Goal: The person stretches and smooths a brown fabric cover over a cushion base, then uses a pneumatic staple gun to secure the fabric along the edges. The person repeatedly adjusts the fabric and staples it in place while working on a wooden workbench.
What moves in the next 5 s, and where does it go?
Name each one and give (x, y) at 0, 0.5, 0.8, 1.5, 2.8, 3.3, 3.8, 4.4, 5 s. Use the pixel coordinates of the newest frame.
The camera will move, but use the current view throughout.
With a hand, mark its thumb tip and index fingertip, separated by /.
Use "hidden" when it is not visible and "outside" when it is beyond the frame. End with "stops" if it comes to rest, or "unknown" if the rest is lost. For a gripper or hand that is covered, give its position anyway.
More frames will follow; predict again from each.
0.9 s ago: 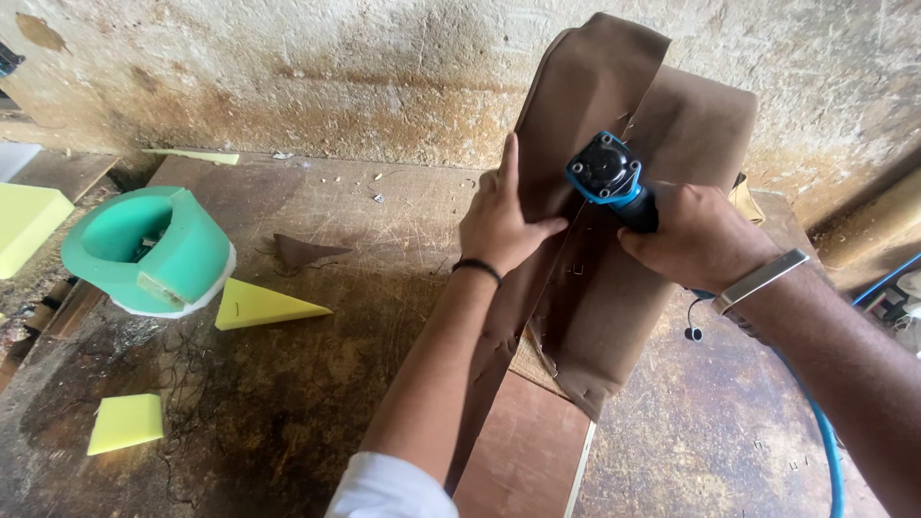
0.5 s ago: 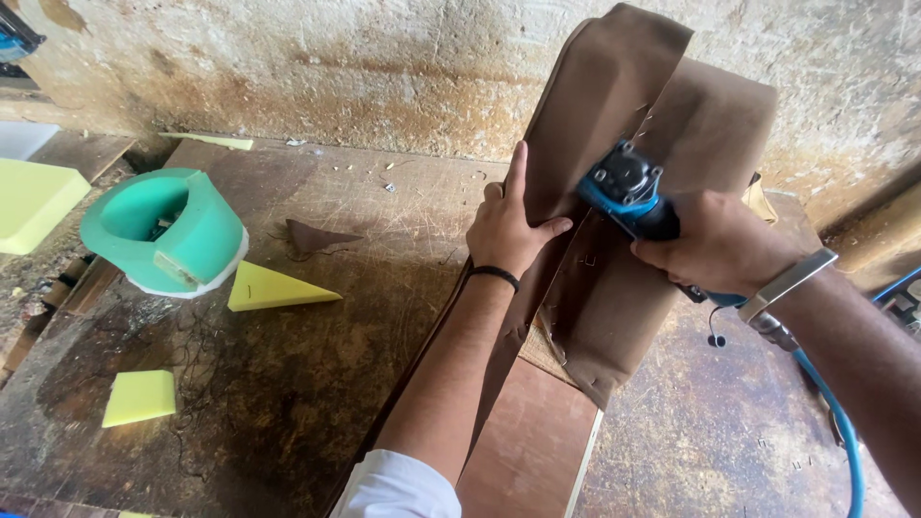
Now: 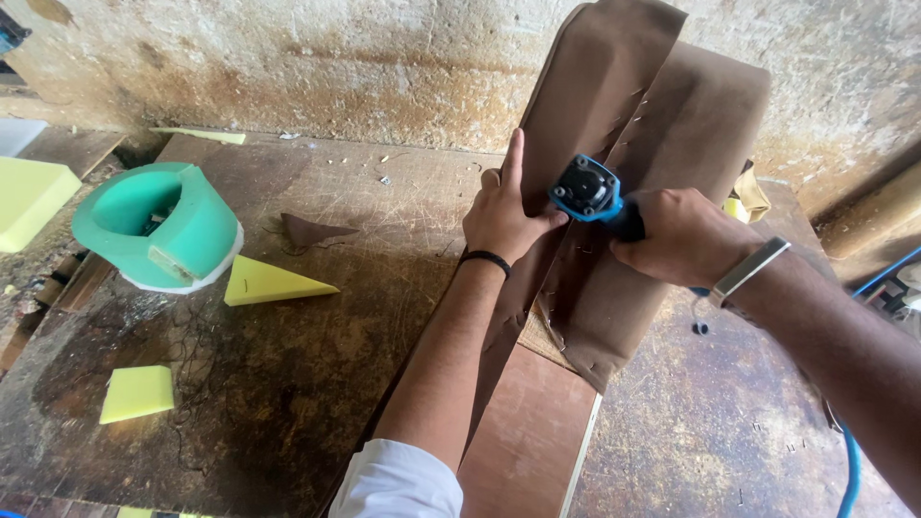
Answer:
blue pneumatic staple gun: (602, 201) (589, 238) (588, 245) (552, 307) (754, 476) outside stops
wooden cushion base covered in brown fabric: (564, 273) (564, 269) (558, 275) (562, 272) (622, 327) (627, 351) (743, 422) (737, 451) outside
left hand: (563, 223)/(515, 129) (554, 252)/(512, 142) (530, 271)/(493, 170) (511, 281)/(496, 180) (583, 275)/(565, 243) (657, 379)/(607, 300) (688, 451)/(643, 410) (738, 432)/(720, 408) outside
right hand: (626, 251)/(640, 245) (618, 283)/(636, 280) (616, 293)/(631, 284) (592, 340)/(603, 336) (709, 497)/(732, 460) (796, 366)/(789, 345) outside outside outside

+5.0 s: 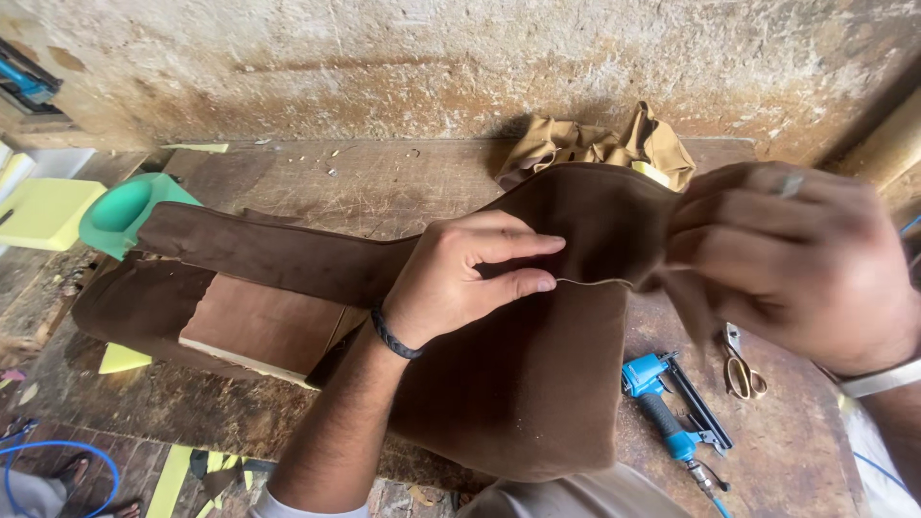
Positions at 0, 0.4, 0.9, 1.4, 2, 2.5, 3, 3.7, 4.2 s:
wooden cushion base covered in brown fabric: (424, 324) (412, 294) (411, 285) (420, 292) (440, 288) (441, 325) (522, 329) (517, 377) (531, 364)
left hand: (547, 284)/(554, 244) (551, 268)/(551, 249) (538, 275)/(545, 247) (547, 295)/(547, 288) (582, 360)/(632, 263) (566, 403)/(619, 322) (634, 376)/(533, 302) (639, 395)/(526, 351) (603, 381)/(539, 359)
right hand: (686, 246)/(675, 247) (585, 290)/(586, 227) (634, 290)/(604, 245) (657, 344)/(622, 281) (647, 300)/(651, 266) (651, 360)/(628, 347) (623, 380)/(651, 385) (607, 411)/(636, 413) (584, 427)/(591, 415)

